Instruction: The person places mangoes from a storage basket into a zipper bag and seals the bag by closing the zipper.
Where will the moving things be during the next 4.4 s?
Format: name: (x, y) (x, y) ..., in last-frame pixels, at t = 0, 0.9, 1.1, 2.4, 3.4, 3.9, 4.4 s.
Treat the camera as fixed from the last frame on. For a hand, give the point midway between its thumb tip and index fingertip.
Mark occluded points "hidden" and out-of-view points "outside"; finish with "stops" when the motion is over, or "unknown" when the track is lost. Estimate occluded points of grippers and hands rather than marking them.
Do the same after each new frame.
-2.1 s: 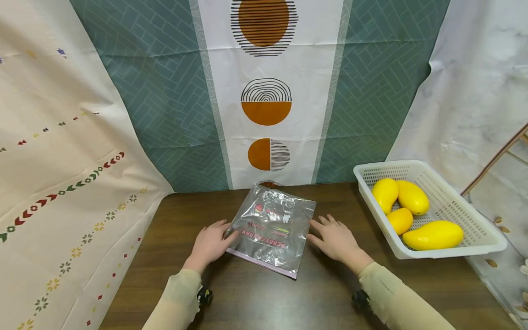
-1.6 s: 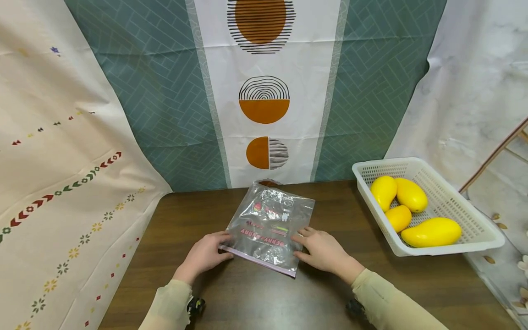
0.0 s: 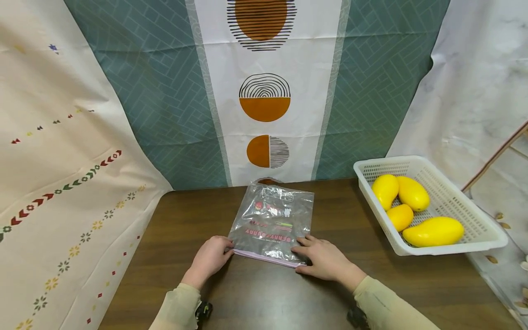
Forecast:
left hand: (230, 252) (234, 255) (236, 256) (245, 255) (244, 248) (247, 240) (247, 237)
right hand: (292, 259) (300, 254) (302, 252) (307, 248) (306, 247) (312, 237) (315, 234)

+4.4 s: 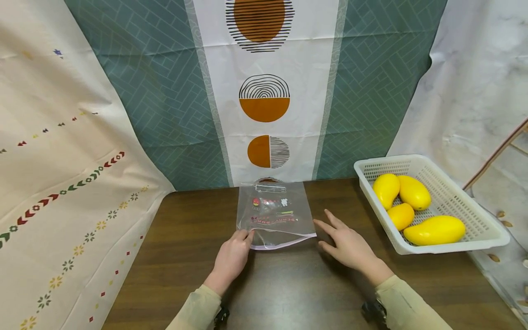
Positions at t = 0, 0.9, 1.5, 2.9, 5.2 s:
long yellow mango: (435, 231) (435, 231) (435, 231) (430, 233) (422, 228)
right hand: (315, 233) (343, 226) (383, 220) (427, 224) (425, 229)

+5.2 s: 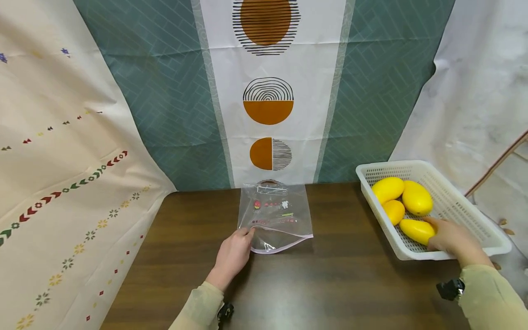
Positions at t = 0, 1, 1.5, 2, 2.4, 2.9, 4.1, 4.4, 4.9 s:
long yellow mango: (423, 234) hidden hidden (427, 231) (422, 221) (413, 212) (357, 212) (343, 220) (325, 234)

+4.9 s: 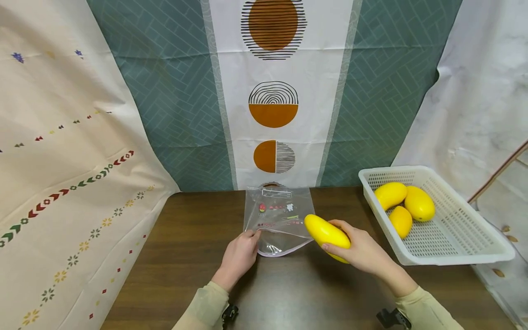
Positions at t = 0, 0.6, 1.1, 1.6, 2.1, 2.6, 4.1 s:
long yellow mango: (328, 236) (308, 245) (299, 249) (290, 252) (285, 253) (281, 251) (270, 235)
right hand: (324, 234) (305, 247) (296, 250) (287, 253) (285, 254) (279, 254) (276, 240)

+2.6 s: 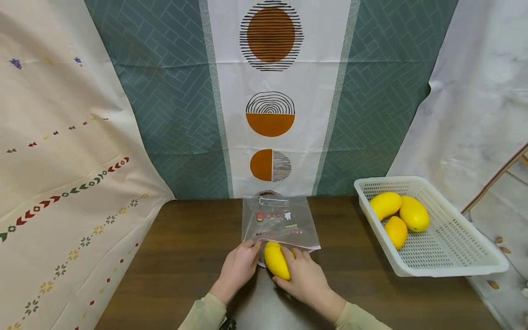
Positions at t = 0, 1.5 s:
long yellow mango: (277, 260) (266, 244)
right hand: (275, 263) (272, 249)

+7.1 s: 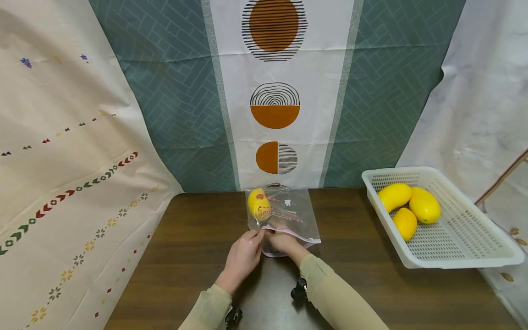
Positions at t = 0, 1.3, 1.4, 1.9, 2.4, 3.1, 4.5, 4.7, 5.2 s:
right hand: (262, 228) (270, 244) (271, 245) (279, 248) (288, 250) (322, 232) (370, 201) (380, 201) (395, 207)

